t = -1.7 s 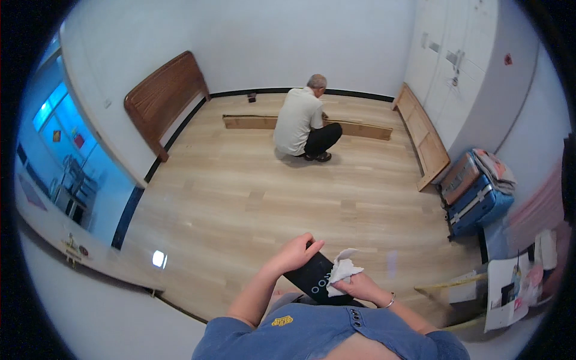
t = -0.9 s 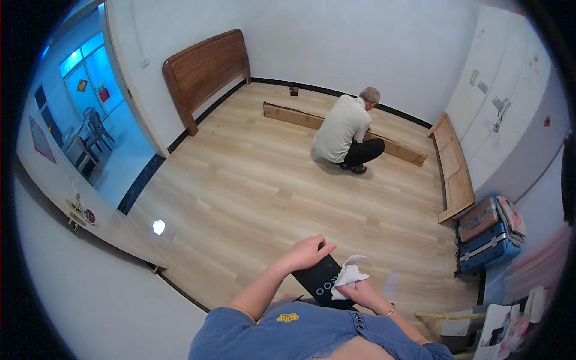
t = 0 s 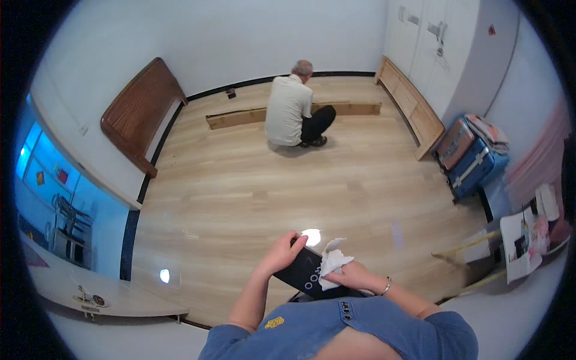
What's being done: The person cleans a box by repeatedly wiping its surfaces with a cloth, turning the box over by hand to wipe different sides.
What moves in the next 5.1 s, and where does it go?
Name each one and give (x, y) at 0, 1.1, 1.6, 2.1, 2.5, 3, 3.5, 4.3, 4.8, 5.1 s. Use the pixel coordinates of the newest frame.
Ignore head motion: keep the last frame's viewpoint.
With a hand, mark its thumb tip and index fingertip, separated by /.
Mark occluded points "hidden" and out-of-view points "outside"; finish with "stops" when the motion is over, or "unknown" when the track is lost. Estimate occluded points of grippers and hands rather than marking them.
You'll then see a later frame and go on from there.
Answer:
black iQOO box: (309, 274) (328, 276) (330, 272) (294, 277) (264, 282) (236, 294) (226, 284) (227, 269) (224, 265) (225, 265)
white cloth: (333, 263) (345, 258) (358, 266) (306, 256) (286, 267) (239, 270) (242, 272) (242, 259) stops
left hand: (304, 237)/(300, 241) (335, 239)/(327, 241) (326, 236)/(318, 237) (295, 238)/(289, 239) (256, 248)/(254, 249) (225, 260)/(225, 262) (210, 256)/(212, 258) (226, 241)/(224, 242) (222, 235)/(220, 239) (222, 237)/(220, 239)
right hand: (325, 276)/(326, 267) (338, 275)/(337, 264) (350, 281)/(347, 271) (301, 273)/(299, 261) (281, 283)/(279, 271) (235, 285)/(235, 274) (238, 287)/(238, 277) (234, 274)/(237, 264) (230, 272)/(234, 259) (232, 271)/(236, 258)

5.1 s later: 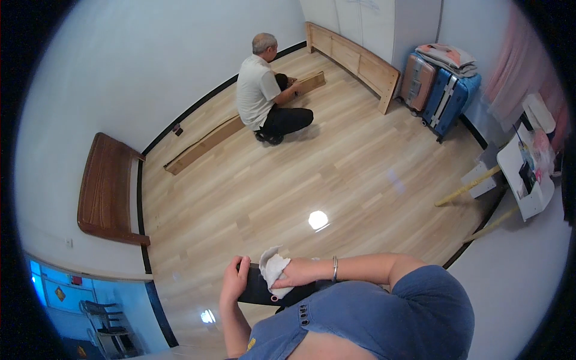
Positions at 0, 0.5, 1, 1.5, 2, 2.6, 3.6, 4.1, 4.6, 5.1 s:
black iQOO box: (265, 286) (267, 290) (271, 292) (273, 295) (276, 298) (258, 289) (244, 281) (244, 282) (242, 286) (239, 282)
white cloth: (275, 270) (278, 270) (279, 271) (281, 270) (276, 274) (258, 266) (256, 257) stops
left hand: (247, 259)/(247, 262) (248, 262)/(249, 266) (248, 267)/(248, 270) (247, 269)/(249, 271) (244, 282)/(247, 286) (226, 274)/(230, 278) (220, 255)/(221, 259) (218, 259)/(220, 262) (217, 262)/(219, 264) (212, 257)/(216, 260)
right hand: (275, 289)/(272, 274) (280, 290)/(274, 279) (283, 289)/(277, 278) (286, 286)/(279, 279) (286, 287)/(277, 283) (267, 279)/(262, 274) (258, 275)/(256, 269) stops

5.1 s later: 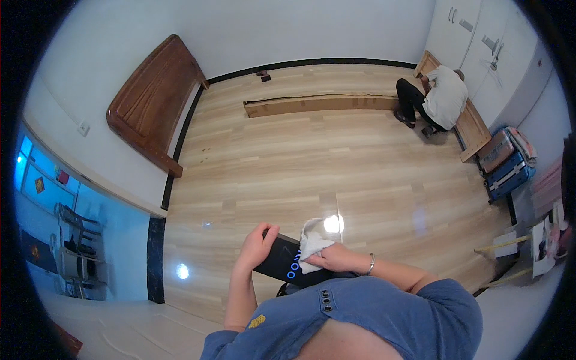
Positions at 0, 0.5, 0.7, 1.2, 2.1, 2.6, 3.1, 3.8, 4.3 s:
black iQOO box: (289, 261) (285, 261) (298, 266) (305, 258) (317, 272) (324, 263) (323, 261) (235, 280) (196, 311)
white cloth: (313, 243) (315, 252) (309, 247) (319, 236) (304, 234) (306, 228) (301, 229) (260, 270) (190, 281)
left hand: (275, 228)/(273, 230) (272, 227)/(269, 231) (287, 229)/(282, 233) (276, 252)/(276, 241) (291, 255)/(297, 250) (307, 252)/(305, 246) (313, 254)/(306, 247) (219, 286)/(214, 280) (185, 316)/(179, 313)
right hand: (307, 260)/(306, 253) (312, 269)/(308, 256) (308, 267)/(301, 253) (313, 251)/(310, 249) (309, 269)/(299, 245) (306, 243)/(304, 233) (300, 237)/(307, 234) (260, 282)/(256, 275) (194, 290)/(194, 283)

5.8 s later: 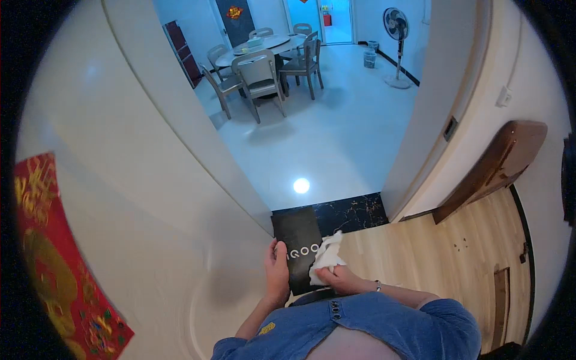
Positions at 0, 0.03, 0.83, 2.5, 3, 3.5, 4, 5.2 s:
black iQOO box: (300, 250) (297, 244) (301, 143) (362, 134) (367, 139) (371, 132) (357, 142) (341, 248)
white cloth: (328, 257) (326, 251) (300, 118) (382, 134) (357, 157) (372, 153) (357, 148) (358, 283)
left hand: (280, 245)/(280, 240) (278, 238)/(279, 235) (293, 133)/(288, 134) (369, 121)/(371, 132) (374, 131)/(381, 139) (378, 126)/(384, 132) (364, 138)/(376, 146) (346, 255)/(364, 276)
right hand: (318, 273)/(315, 265) (316, 269)/(313, 261) (297, 131)/(297, 120) (373, 129)/(378, 130) (368, 155)/(365, 144) (361, 156)/(383, 164) (350, 140)/(363, 152) (361, 282)/(343, 286)

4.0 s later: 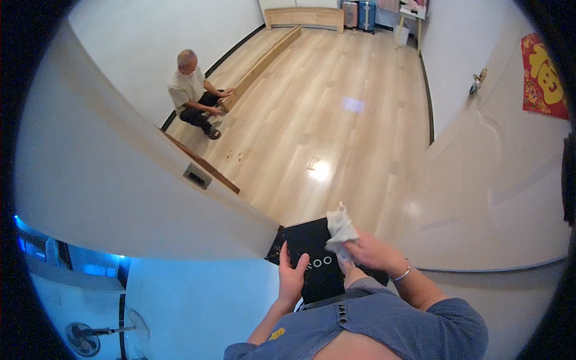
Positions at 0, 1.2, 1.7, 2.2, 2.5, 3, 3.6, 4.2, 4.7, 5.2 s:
black iQOO box: (315, 259) (402, 153) (390, 89) (387, 55) (393, 44) (391, 31) (396, 26) (412, 25) (401, 12) (385, 9)
white cloth: (341, 231) (404, 118) (394, 69) (395, 61) (400, 51) (397, 37) (407, 37) (422, 27) (404, 14) (386, 8)
left hand: (306, 255)/(292, 241) (404, 141)/(390, 130) (390, 75)/(385, 77) (384, 47)/(378, 48) (388, 36)/(382, 37) (384, 24)/(383, 25) (392, 21)/(391, 23) (406, 19)/(404, 20) (401, 12)/(397, 14) (388, 9)/(381, 10)
right hand: (341, 248)/(336, 224) (406, 114)/(411, 127) (393, 66)/(396, 74) (393, 59)/(392, 62) (398, 50)/(396, 52) (396, 37)/(394, 37) (405, 34)/(405, 37) (422, 25)/(420, 28) (405, 17)/(406, 15) (391, 11)/(386, 7)

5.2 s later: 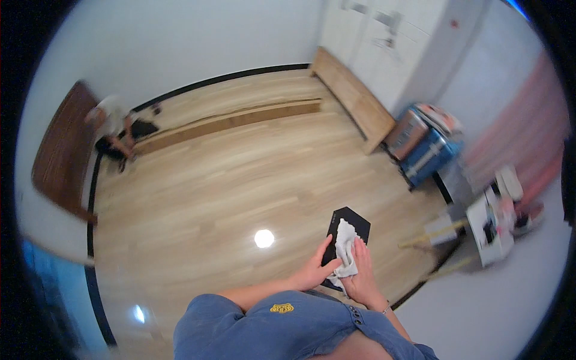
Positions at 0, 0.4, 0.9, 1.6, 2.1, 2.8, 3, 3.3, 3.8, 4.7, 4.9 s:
black iQOO box: (343, 247) (331, 255) (335, 253) (365, 266) (384, 266) (348, 274) (347, 277) (345, 282) (348, 281) (330, 277) (331, 278)
white cloth: (347, 249) (322, 219) (321, 215) (359, 227) (385, 226) (338, 232) (335, 236) (339, 239) (343, 237) (341, 254) (339, 251)
left hand: (339, 260)/(332, 237) (334, 258)/(316, 237) (335, 266)/(314, 246) (366, 255)/(349, 235) (387, 255)/(372, 236) (344, 265)/(326, 244) unknown
right hand: (339, 272)/(353, 244) (323, 230)/(324, 205) (311, 212)/(315, 220) (355, 226)/(358, 229) (385, 223)/(386, 229) (334, 232)/(345, 236) (331, 236)/(342, 240) (336, 238)/(348, 243) (340, 237)/(352, 243) (341, 272)/(345, 243) (339, 273)/(343, 242)

